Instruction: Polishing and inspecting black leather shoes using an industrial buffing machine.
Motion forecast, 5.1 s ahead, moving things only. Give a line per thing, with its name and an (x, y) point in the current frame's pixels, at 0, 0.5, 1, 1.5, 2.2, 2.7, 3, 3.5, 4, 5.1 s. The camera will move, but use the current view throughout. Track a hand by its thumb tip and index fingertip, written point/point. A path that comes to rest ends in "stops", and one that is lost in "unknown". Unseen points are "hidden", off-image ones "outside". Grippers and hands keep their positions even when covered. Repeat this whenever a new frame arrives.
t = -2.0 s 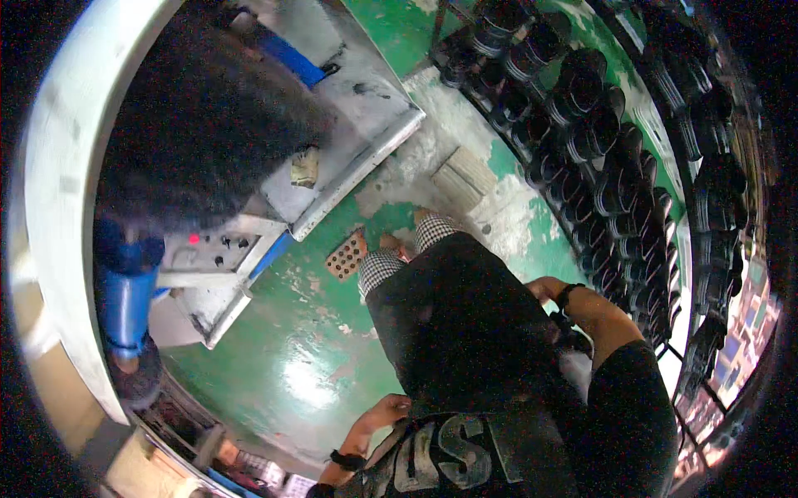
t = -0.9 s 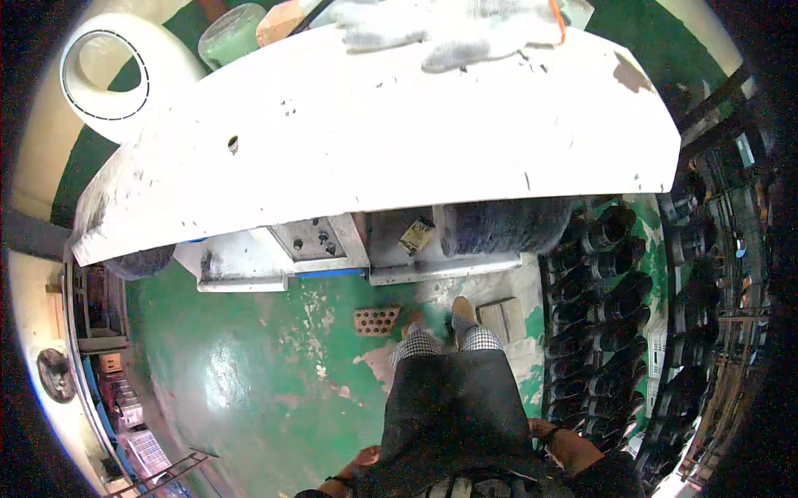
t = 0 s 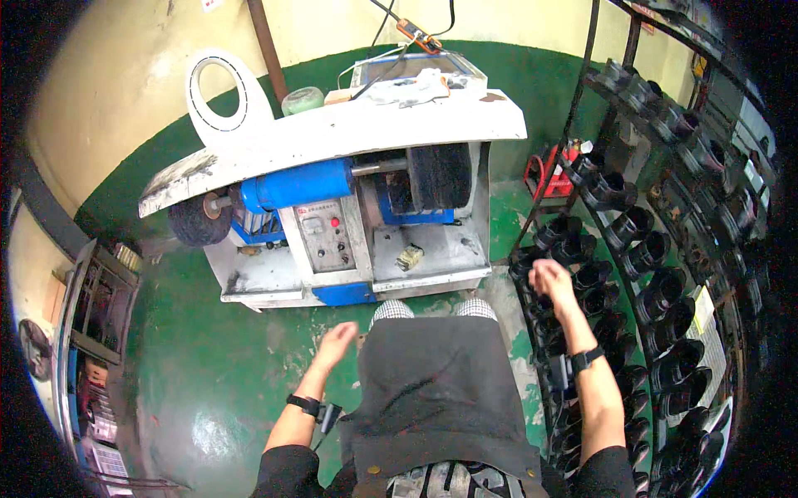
white work glove with orange cuff: (409, 92) (409, 92) (400, 89) (435, 290) (447, 305) (458, 298) (431, 296) (427, 301) (427, 305) (437, 309)
left hand: (355, 332)/(354, 327) (427, 310)/(424, 308) (432, 286)/(433, 278) (422, 287)/(424, 273) (427, 301)/(421, 288) (444, 310)/(447, 301) (402, 297)/(401, 305) (430, 286)/(447, 296) (432, 291)/(449, 301) (452, 324)/(444, 321)
right hand: (537, 266)/(531, 267) (474, 132)/(470, 129) (431, 87)/(439, 82) (462, 304)/(458, 301) (461, 321)/(464, 317) (454, 306)/(459, 307) (432, 326)/(434, 321) (415, 339)/(421, 338) (413, 337)/(420, 335) (453, 317)/(456, 317)

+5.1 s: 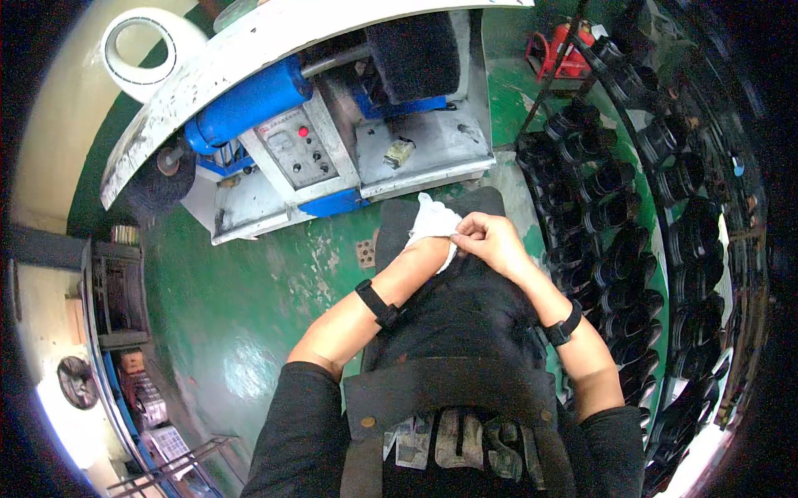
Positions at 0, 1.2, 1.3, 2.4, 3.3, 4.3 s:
white work glove with orange cuff: (434, 224) (414, 241) (415, 241) (397, 226) (442, 280) (455, 283)
white work glove with orange cuff: hidden outside outside (477, 143) (492, 248) (479, 219)
left hand: (455, 237)/(445, 233) (438, 227)/(439, 220) (438, 228)/(439, 223) (421, 203)/(425, 194) (490, 264)/(490, 255) (497, 268)/(495, 260)
right hand: (453, 238)/(457, 236) (433, 18)/(442, 23) outside (517, 111)/(518, 116) (496, 257)/(498, 254) (521, 238)/(498, 199)

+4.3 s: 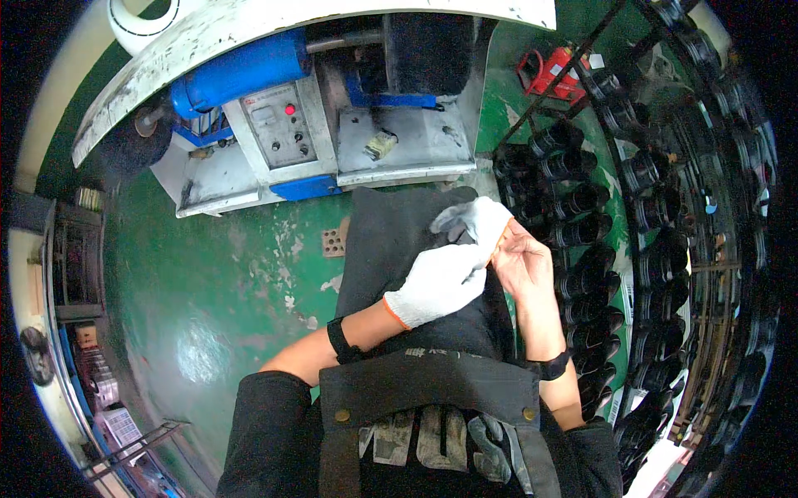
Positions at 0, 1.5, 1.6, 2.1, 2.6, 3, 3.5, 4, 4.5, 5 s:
white work glove with orange cuff: (439, 283) (449, 283) (449, 288) (395, 264) (392, 275) (422, 265) (415, 275) (382, 227) (292, 174) (286, 168)
white work glove with orange cuff: (474, 222) (467, 215) (470, 216) (451, 277) (419, 330) (409, 309) (390, 307) (476, 211) (496, 255) (496, 253)
left hand: (482, 271)/(480, 263) (494, 286)/(495, 273) (492, 297)/(494, 283) (441, 257)/(456, 254) (441, 302)/(454, 298) (462, 274)/(468, 265) (449, 295)/(474, 284) (407, 219)/(416, 221) (285, 157)/(284, 163) (283, 148)/(279, 155)
right hand: (507, 244)/(488, 205) (478, 187)/(458, 172) (465, 179)/(452, 162) (421, 283)/(410, 250) (395, 374)/(353, 359) (418, 339)/(375, 334) (404, 284)/(357, 277) (474, 194)/(469, 208) (492, 237)/(491, 244) (493, 241)/(490, 245)

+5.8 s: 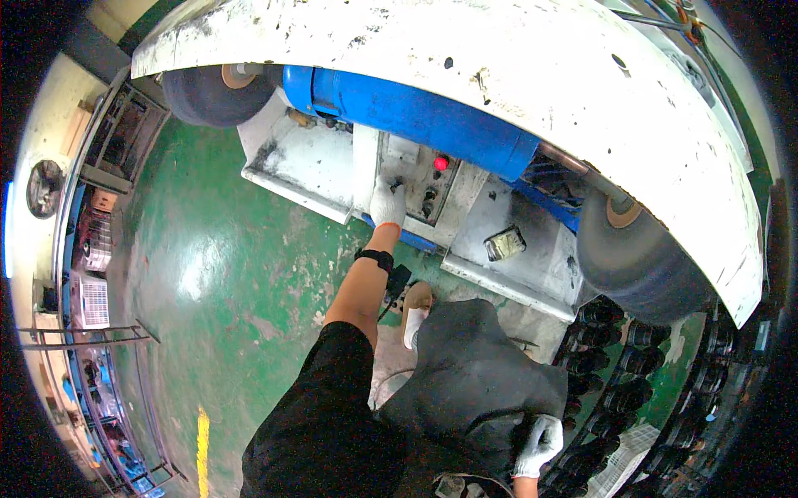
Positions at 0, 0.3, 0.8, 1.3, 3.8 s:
white work glove with orange cuff: (388, 203) (387, 204) (386, 204) hidden (522, 289)
white work glove with orange cuff: (540, 446) (539, 445) (539, 445) (532, 437) (587, 336)
left hand: (402, 186)/(392, 179) (402, 187)/(391, 181) (403, 188)/(391, 183) (380, 202)/(373, 190) (551, 241)/(578, 256)
right hand: (541, 422)/(538, 423) (540, 421)/(537, 423) (539, 420)/(536, 423) (522, 413)/(525, 415) (586, 299)/(585, 282)

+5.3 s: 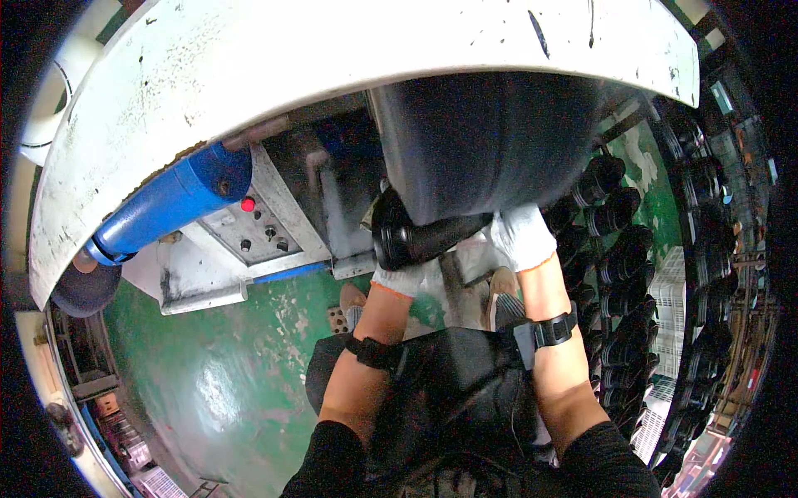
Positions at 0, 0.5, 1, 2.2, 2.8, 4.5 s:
white work glove with orange cuff: (399, 274) (353, 240) (460, 249) (479, 320) (492, 294) (388, 241)
white work glove with orange cuff: (522, 237) (474, 248) (565, 237) (592, 436) hidden (501, 251)
black leather shoe: (421, 234) (366, 195) (515, 244) (562, 327) hidden hidden
left hand: (385, 192)/(425, 177) (314, 182)/(343, 152) (452, 177)/(482, 166) (500, 257)/(554, 262) (529, 295)/(537, 280) (380, 176)/(417, 164)
right hand: (494, 191)/(491, 166) (419, 203)/(420, 161) (588, 172)/(580, 202) (543, 428)/(561, 421) unknown

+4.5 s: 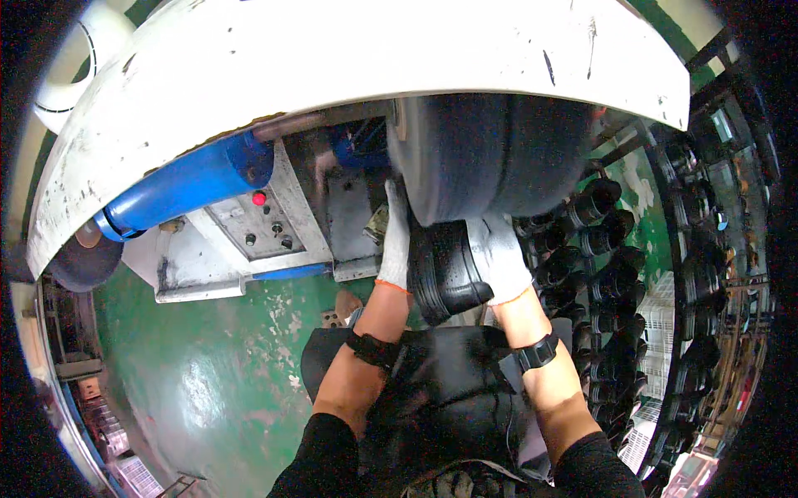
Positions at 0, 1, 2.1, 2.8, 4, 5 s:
white work glove with orange cuff: (395, 243) (378, 247) (372, 234) (462, 255) (455, 309) (476, 291)
white work glove with orange cuff: (501, 259) (501, 247) (471, 253) (555, 246) (522, 428) hidden
black leather shoe: (445, 268) (437, 267) (394, 185) (524, 258) (508, 324) hidden
left hand: (393, 180)/(427, 173) (376, 184)/(400, 181) (340, 182)/(369, 157) (459, 194)/(484, 182) (460, 240)/(540, 254) (500, 269)/(513, 264)
right hand: (465, 223)/(465, 202) (465, 218)/(460, 194) (431, 213)/(429, 181) (514, 204)/(526, 219) (484, 425)/(480, 400) unknown

